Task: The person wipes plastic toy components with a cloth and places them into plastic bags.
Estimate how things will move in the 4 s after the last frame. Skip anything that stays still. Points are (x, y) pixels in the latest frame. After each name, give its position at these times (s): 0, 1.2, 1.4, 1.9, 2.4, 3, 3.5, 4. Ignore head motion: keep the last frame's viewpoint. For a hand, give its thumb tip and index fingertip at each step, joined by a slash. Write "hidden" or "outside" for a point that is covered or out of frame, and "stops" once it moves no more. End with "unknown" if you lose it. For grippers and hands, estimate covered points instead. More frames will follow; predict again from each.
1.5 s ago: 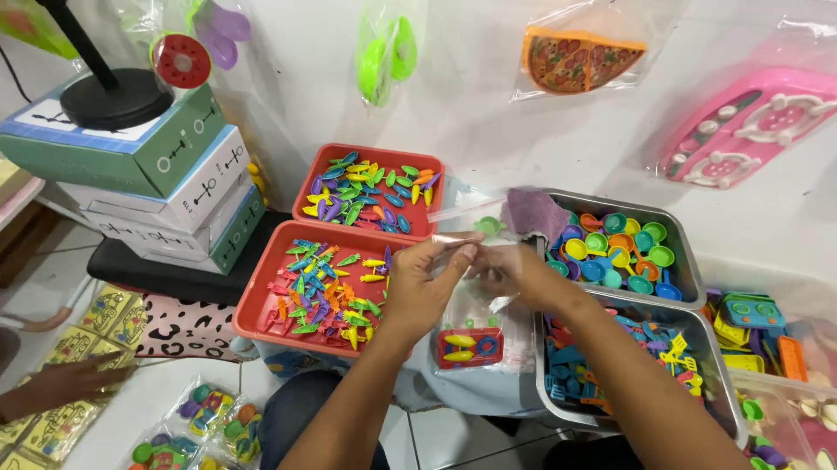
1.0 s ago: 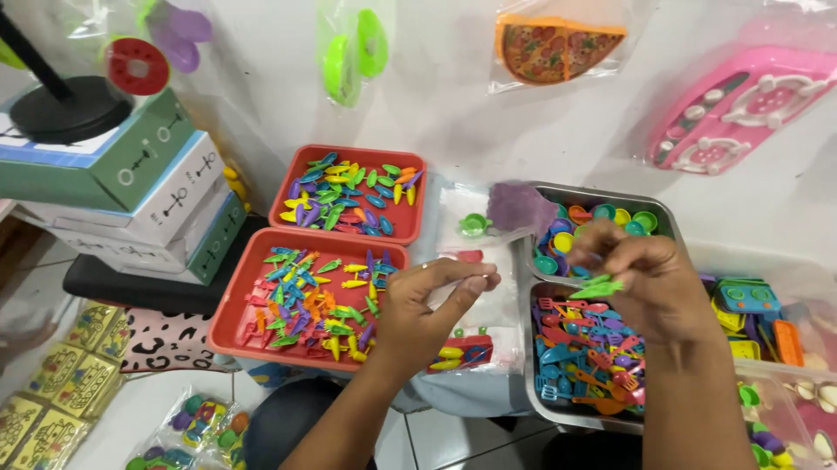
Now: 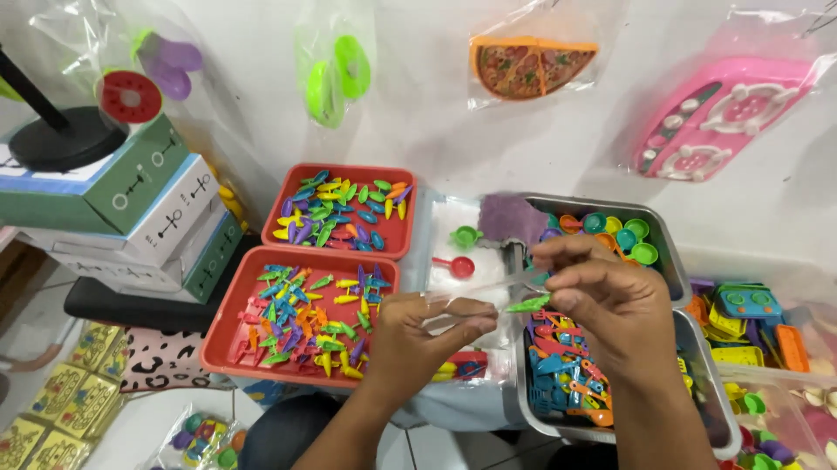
clear plastic bag with red toy stove and toy food: (471, 333) (469, 341) (465, 337) (463, 338) (461, 329) (468, 315) (487, 289) (491, 287)
small green toy vegetables: (528, 304) (503, 303) (498, 292) (498, 284) (483, 310) (479, 326) (503, 310) (506, 309)
left hand: (490, 328)/(489, 310) (482, 324)/(482, 304) (474, 310)/(474, 286) (469, 301)/(474, 290) (472, 303)/(475, 291) (480, 361)/(470, 252) (474, 335)/(474, 301) (475, 331)/(474, 298)
right hand: (551, 302)/(554, 285) (521, 308)/(528, 222) (499, 310)/(497, 288) (495, 306)/(494, 274) (512, 277)/(500, 269) (498, 305)/(491, 298) (510, 297)/(505, 270) (514, 290)/(515, 254)

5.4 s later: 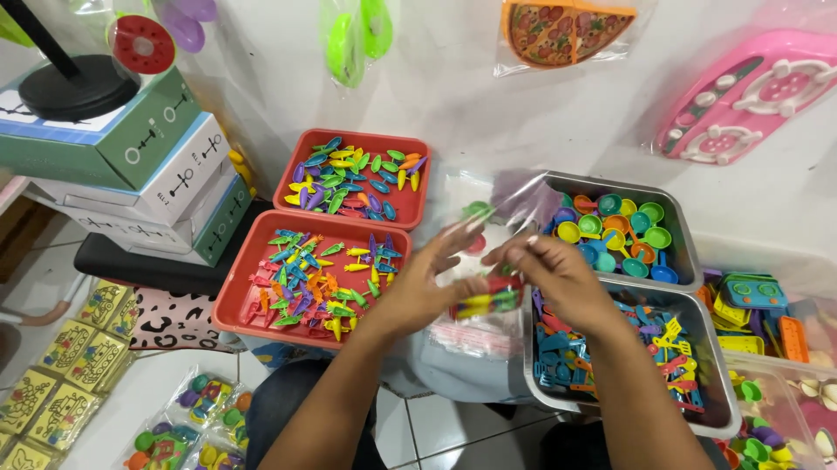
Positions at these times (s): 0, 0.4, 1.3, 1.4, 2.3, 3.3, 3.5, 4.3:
clear plastic bag with red toy stove and toy food: (489, 268) (453, 292) (441, 299) (437, 302) (444, 305) (450, 302) (445, 300) (482, 307)
small green toy vegetables: (505, 299) (466, 337) (453, 342) (452, 343) (456, 334) (462, 337) (455, 330) (486, 331)
green toy pot: (477, 211) (477, 211) (474, 211) (475, 212) (482, 228) (449, 254) (446, 253) (464, 288)
left hand: (492, 286)/(477, 217) (441, 232)/(455, 211) (435, 232)/(451, 218) (437, 236)/(448, 223) (474, 274)/(466, 241) (456, 259)/(466, 233) (449, 244)/(465, 220) (490, 318)/(495, 283)
right hand: (512, 251)/(497, 259) (478, 337)/(461, 307) (488, 212)/(492, 198) (489, 212)/(489, 207) (503, 244)/(508, 219) (497, 283)/(491, 220) (492, 267)/(491, 259) (570, 215)/(568, 215)

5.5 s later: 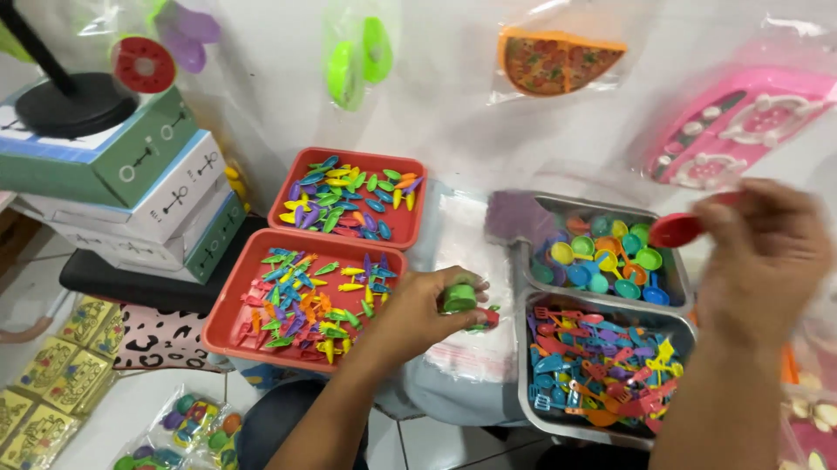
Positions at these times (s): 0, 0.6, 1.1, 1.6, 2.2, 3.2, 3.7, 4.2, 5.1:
clear plastic bag with red toy stove and toy food: (476, 311) (494, 320) (495, 316) (489, 296) (478, 271) (483, 277) (499, 306) (504, 281) (485, 261)
small green toy vegetables: hidden hidden hidden (495, 337) (490, 315) (491, 303) (522, 341) (520, 317) (506, 294)
green toy pot: (459, 298) (477, 316) (475, 318) (464, 298) (460, 286) (465, 281) (476, 304) (478, 271) (462, 258)
red toy frying pan: (679, 230) (647, 253) (560, 282) (516, 306) (503, 287) (505, 284) (521, 305) (519, 272) (502, 255)
left hand: (478, 320)/(480, 289) (496, 337)/(495, 307) (494, 343)/(498, 310) (490, 324)/(488, 285) (444, 252)/(468, 246) (459, 261)/(453, 250) (458, 273)/(451, 243) (491, 314)/(486, 282) (483, 300)/(473, 270)
right hand: (711, 213)/(755, 186) (635, 251)/(668, 244) (626, 252)/(642, 229) (518, 297)/(507, 258) (528, 259)/(522, 250) (523, 265)/(529, 248) (538, 260)/(542, 252) (653, 240)/(548, 193) (516, 297)/(511, 231)

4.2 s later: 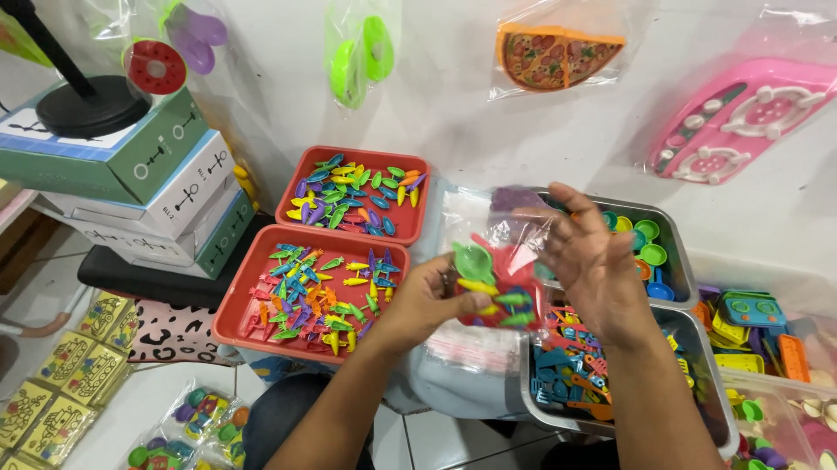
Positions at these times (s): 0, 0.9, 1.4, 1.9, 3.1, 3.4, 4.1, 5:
clear plastic bag with red toy stove and toy food: (500, 274) (481, 254) (477, 249) (467, 249) (459, 267) (468, 254) (476, 261) (456, 331)
small green toy vegetables: (515, 309) (501, 286) (501, 290) hidden hidden (499, 282) (502, 289) (485, 335)
green toy pot: (473, 264) (457, 251) (457, 256) (455, 259) (450, 261) (444, 250) (449, 272) (432, 341)
red toy frying pan: (510, 264) (495, 246) (491, 247) hidden (477, 255) (479, 239) (485, 258) (453, 314)
left hand: (486, 306)/(482, 275) (478, 292)/(468, 263) (479, 305)/(480, 269) (478, 296)/(492, 268) (460, 279)/(475, 257) (468, 281)/(460, 250) (402, 239)/(426, 221) (437, 265)/(439, 265)
right hand: (642, 230)/(543, 186) (511, 290)/(508, 224) (503, 285)/(506, 225) (429, 334)/(455, 228) (471, 300)/(472, 216) (562, 232)/(535, 213) (511, 299)/(513, 282) (496, 337)/(489, 324)

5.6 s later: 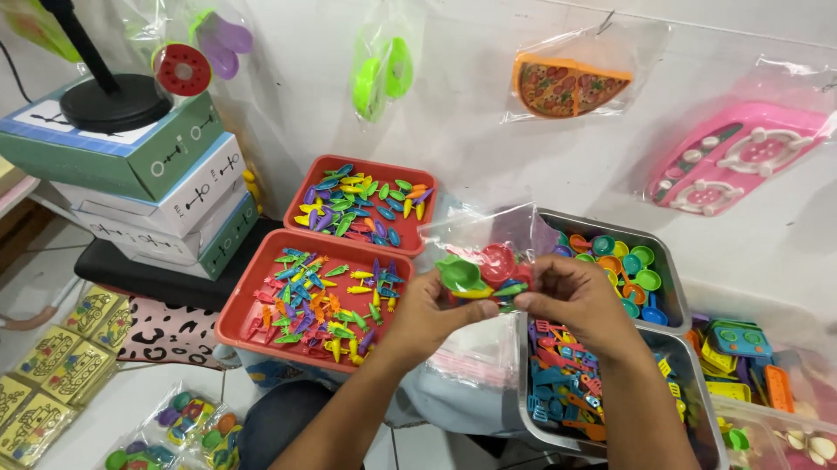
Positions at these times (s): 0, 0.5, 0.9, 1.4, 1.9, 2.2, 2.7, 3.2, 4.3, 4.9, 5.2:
clear plastic bag with red toy stove and toy food: (481, 261) (499, 270) (498, 277) (507, 288) (518, 292) (513, 286) (325, 272) (326, 343) outside outside outside
small green toy vegetables: (510, 292) (515, 312) (512, 313) (514, 324) (526, 331) (517, 323) (385, 292) (393, 348) outside hidden hidden
green toy pot: (459, 274) (470, 280) (475, 280) (482, 289) (492, 287) (483, 280) (334, 251) (341, 305) outside outside outside
red toy frying pan: (496, 262) (508, 278) (508, 279) (516, 291) (527, 291) (518, 285) (371, 246) (379, 298) outside outside outside
left hand: (493, 313)/(482, 281) (494, 324)/(486, 294) (493, 324)/(485, 293) (492, 331)/(488, 296) (502, 336)/(501, 308) (494, 327)/(492, 304) (349, 303)/(356, 281) (342, 373)/(355, 364) outside outside outside
right hand: (521, 306)/(524, 285) (548, 270)/(549, 253) (554, 263)/(554, 244) (568, 256)/(572, 233) (558, 261)/(566, 247) (585, 238)/(590, 208) (554, 283)/(547, 251) (423, 341)/(413, 324) (323, 440)/(330, 412) (322, 440)/(321, 418) (338, 440)/(339, 417)

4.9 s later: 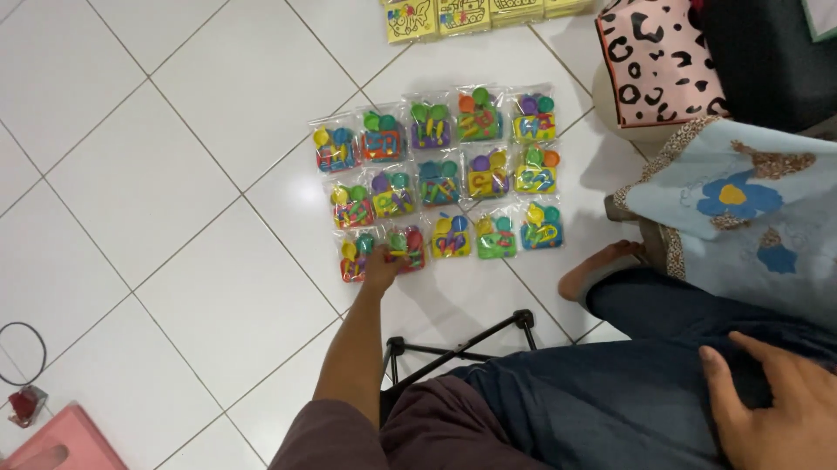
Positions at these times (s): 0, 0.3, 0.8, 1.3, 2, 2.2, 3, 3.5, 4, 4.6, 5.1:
left hand: (406, 262)/(395, 252) (402, 257)/(388, 247) (396, 255)/(386, 231) (368, 252)/(325, 242) (365, 255)/(347, 229) (404, 228)/(382, 206) outside (606, 320)/(617, 273) (527, 306)/(554, 273) outside outside
right hand: (714, 355)/(746, 345) (703, 362)/(731, 352) (699, 366)/(725, 359) (704, 366)/(726, 354) (705, 366)/(730, 356) (731, 371)/(755, 360) outside outside outside outside outside

